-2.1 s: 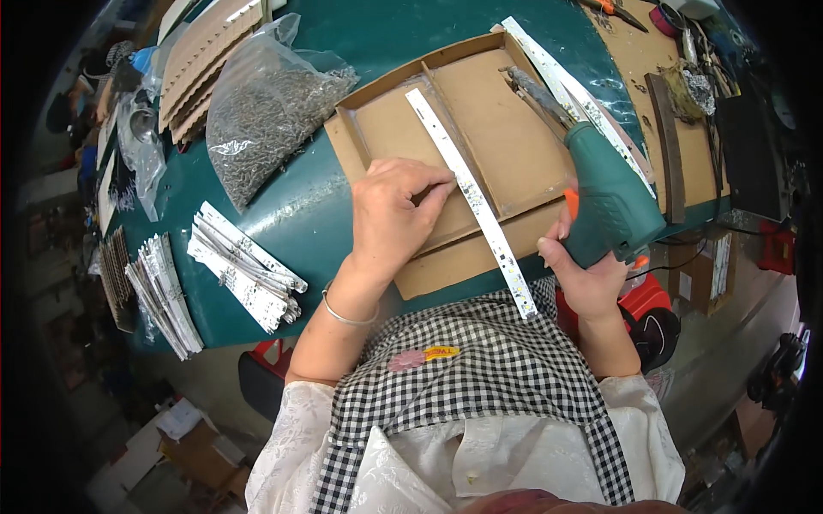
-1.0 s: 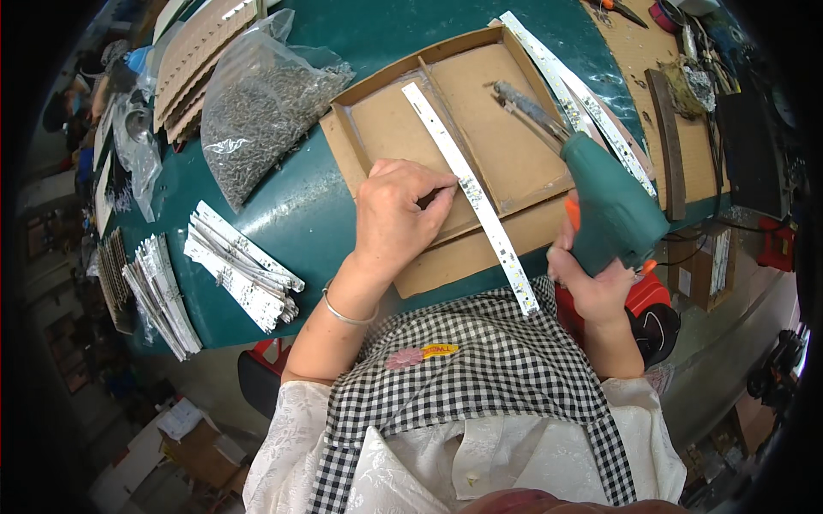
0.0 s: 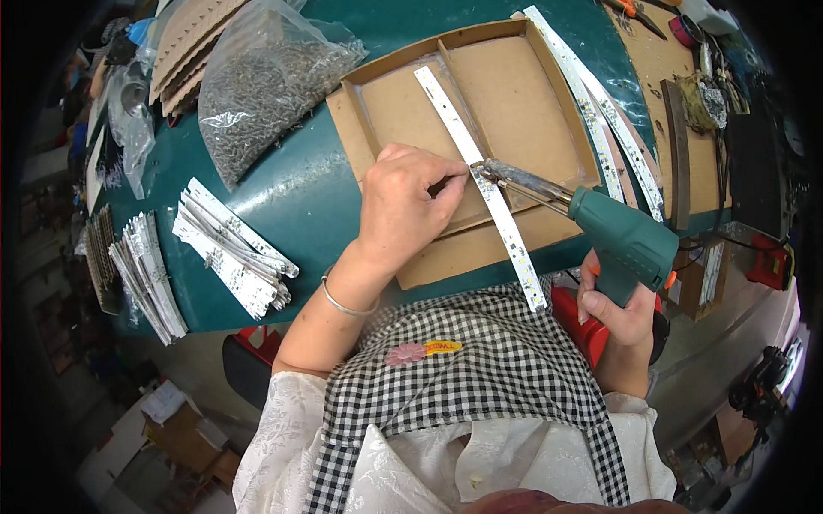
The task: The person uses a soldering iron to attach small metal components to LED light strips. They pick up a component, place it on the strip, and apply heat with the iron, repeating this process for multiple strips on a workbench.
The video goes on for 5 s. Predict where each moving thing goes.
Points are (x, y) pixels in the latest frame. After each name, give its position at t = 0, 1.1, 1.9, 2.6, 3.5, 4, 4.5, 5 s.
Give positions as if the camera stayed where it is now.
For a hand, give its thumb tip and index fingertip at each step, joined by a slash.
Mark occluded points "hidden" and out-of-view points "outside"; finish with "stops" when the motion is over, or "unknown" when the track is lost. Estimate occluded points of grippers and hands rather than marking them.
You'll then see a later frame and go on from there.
green soldering gun: (607, 225) (649, 217) (661, 167) (629, 154) (677, 184) (646, 179) (613, 181) (631, 183)
white LED strip: (487, 186) (487, 186) (487, 186) (484, 183) (194, 274) hidden hidden hidden
white LED strip: hidden hidden hidden hidden (499, 181) (486, 184) (462, 177) (458, 181)
left hand: (457, 176)/(459, 168) (456, 177)/(459, 171) (454, 173)/(457, 168) (506, 277)/(533, 254) (235, 290)/(240, 275) (241, 285)/(245, 270) (328, 159)/(320, 130) (323, 118)/(293, 104)
right hand: (583, 297)/(593, 245) (616, 293)/(629, 220) (624, 194)/(659, 175) (614, 191)/(642, 159) (603, 256)/(639, 188) (571, 245)/(611, 184) (550, 235)/(584, 185) (565, 235)/(599, 185)

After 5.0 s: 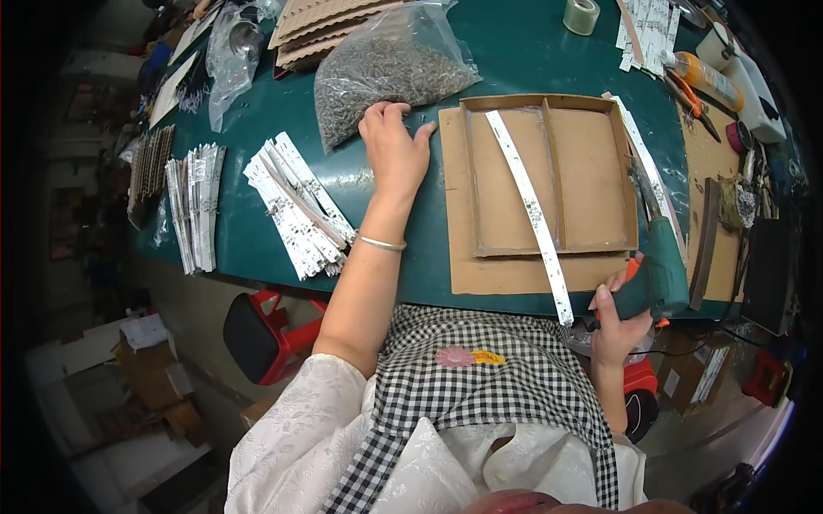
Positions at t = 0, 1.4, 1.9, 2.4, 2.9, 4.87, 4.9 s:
green soldering gun: (662, 257) (621, 275) (635, 254) (645, 251) (647, 244) (598, 235) (599, 236)
small metal component: hidden (494, 189) (548, 264) (550, 275) (552, 280) (519, 203) (520, 204)
left hand: (424, 127)/(404, 104) (482, 194)/(487, 182) (535, 264)/(542, 251) (541, 280)/(547, 263) (537, 283)/(545, 269) (509, 207)/(514, 200) (509, 208)/(514, 200)
right hand: (599, 288)/(636, 253) (557, 306)/(582, 277) (552, 270)/(563, 256) (549, 285)/(597, 231) (551, 281)/(597, 228) (549, 276)/(564, 251) (550, 275)/(565, 257)

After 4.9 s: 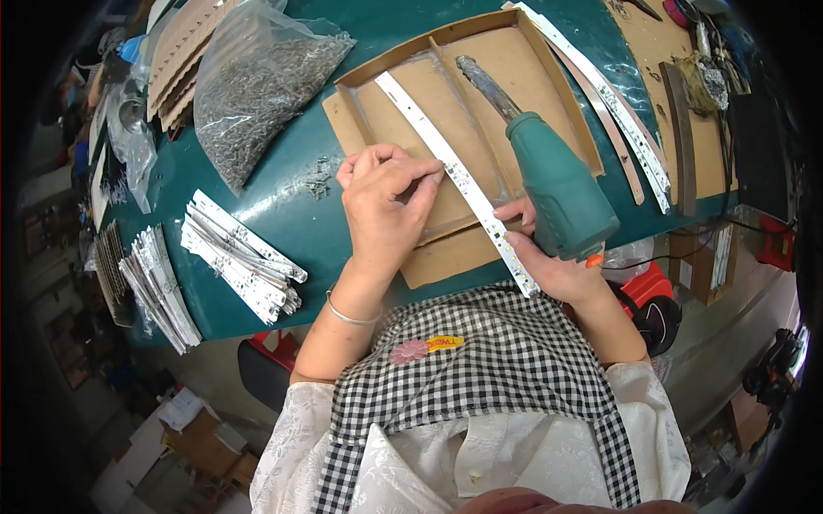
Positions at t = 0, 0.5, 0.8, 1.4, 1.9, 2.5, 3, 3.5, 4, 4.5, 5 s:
green soldering gun: (550, 170) (546, 170) (548, 170) (545, 170) (544, 169) (543, 170) (548, 171) (542, 172) (532, 172) (533, 172) (591, 187)
right hand: (509, 232)/(518, 207) (508, 237)/(520, 200) (504, 239)/(517, 188) (504, 239)/(517, 186) (503, 237)/(517, 190) (510, 232)/(515, 202) (506, 236)/(521, 182) (498, 251)/(514, 189) (500, 240)/(506, 199) (498, 245)/(509, 193) (545, 259)/(558, 200)

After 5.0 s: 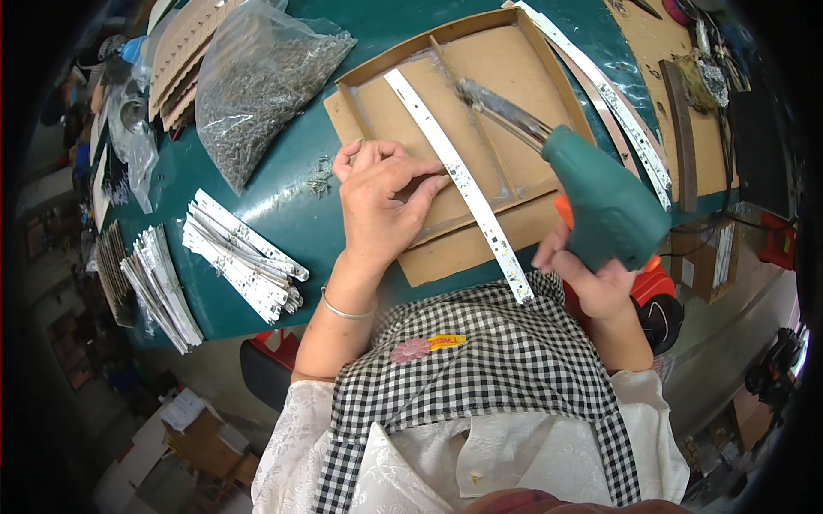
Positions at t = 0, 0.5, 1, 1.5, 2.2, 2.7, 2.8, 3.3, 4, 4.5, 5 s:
green soldering gun: (593, 184) (601, 217) (597, 214) (599, 213) (607, 205) (617, 204) (631, 193) (679, 181) (656, 136) (679, 138) (714, 163)
white LED strip: (463, 181) (463, 181) (463, 181) (463, 181) (463, 181) (463, 181) (463, 181) (463, 181) (463, 181) (463, 179) (421, 189)
white LED strip: hidden hidden hidden hidden hidden hidden hidden hidden hidden (608, 93) (609, 126)
left hand: (436, 179)/(438, 168) (445, 176)/(441, 169) (441, 175)/(439, 167) (442, 175)/(441, 171) (445, 175)/(441, 169) (446, 175)/(444, 168) (445, 175)/(444, 168) (442, 176)/(440, 169) (426, 211)/(429, 194) (494, 269)/(517, 240) (452, 309)/(479, 273)
right hand: (547, 256)/(560, 198) (575, 288)/(585, 228) (575, 285)/(581, 231) (576, 283)/(582, 231) (584, 281)/(591, 221) (591, 280)/(599, 213) (600, 272)/(610, 204) (624, 258)/(641, 180) (624, 168)/(666, 139) (643, 171)/(666, 151) (635, 199)/(675, 166)

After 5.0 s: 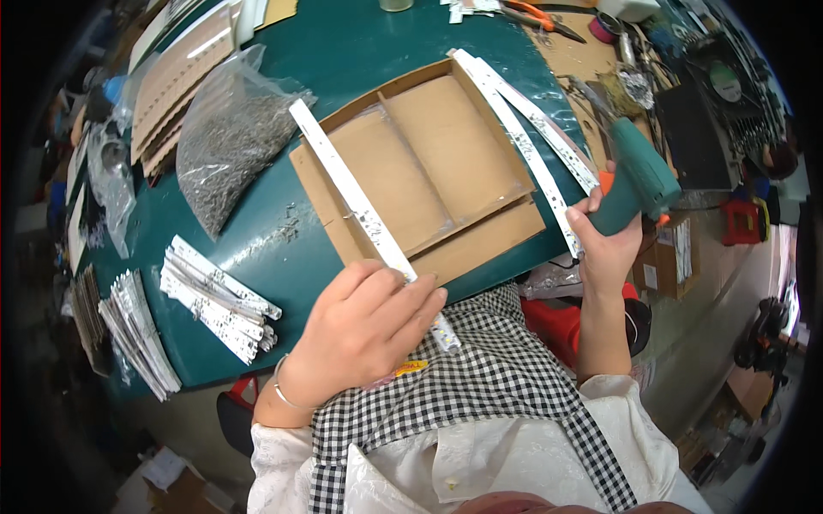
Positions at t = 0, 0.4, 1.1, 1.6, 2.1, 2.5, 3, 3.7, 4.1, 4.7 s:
green soldering gun: (639, 161) (634, 178) (552, 178) (529, 188) (545, 192) (541, 192) (544, 192) (544, 194) (523, 160) (526, 142)
white LED strip: (372, 225) (232, 316) hidden hidden hidden hidden hidden hidden hidden hidden
white LED strip: (529, 150) (481, 173) (413, 218) (398, 221) stops
left hand: (410, 328)/(428, 292) (290, 353)/(288, 333) (226, 332)/(229, 316) (288, 283)/(282, 271) (297, 242)/(294, 233) (307, 251)/(298, 247) (307, 247)/(302, 240) (308, 228)/(308, 216) (433, 257)/(417, 214) (434, 253)/(431, 223)
right hand: (569, 211)/(602, 174) (556, 246)/(591, 189) (501, 259)/(523, 195) (486, 253)/(501, 212) (498, 259)/(512, 218) (492, 257)/(508, 222) (495, 257)/(516, 203) (496, 260)/(513, 219) (457, 250)/(479, 171) (461, 235)/(488, 162)

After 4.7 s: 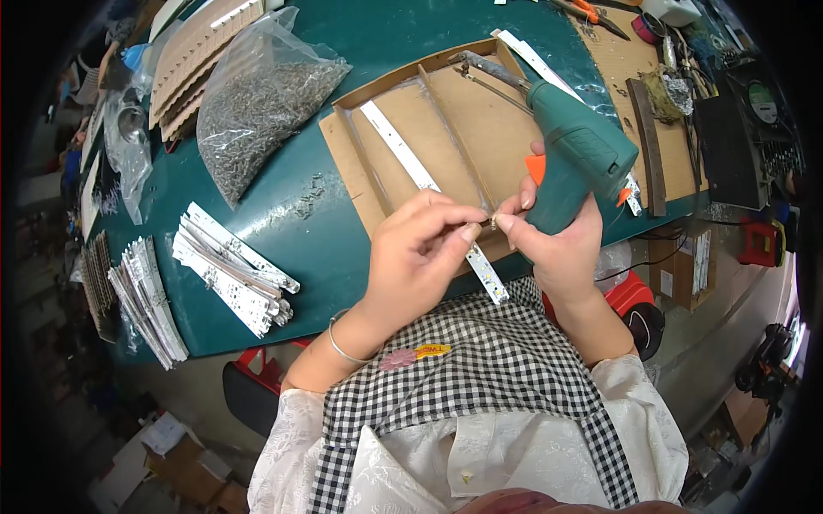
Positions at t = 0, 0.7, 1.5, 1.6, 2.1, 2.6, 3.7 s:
green soldering gun: (574, 131) (565, 139) (552, 160) (541, 167) (514, 186) (510, 182) (563, 213)
small metal component: (490, 222) (483, 236) (421, 200) (414, 196) (423, 189) stops
left hand: (471, 235)/(472, 203) (473, 244)/(469, 233) (417, 216)/(420, 207) (408, 203)/(410, 193) (407, 197)/(412, 187) (410, 199)/(419, 190) (414, 193)/(416, 192)
right hand: (500, 219)/(533, 147) (486, 235)/(521, 151) (485, 241)/(508, 174) (485, 248)/(499, 193) (480, 254)/(487, 223) (482, 249)/(486, 217) (548, 280)/(553, 230)

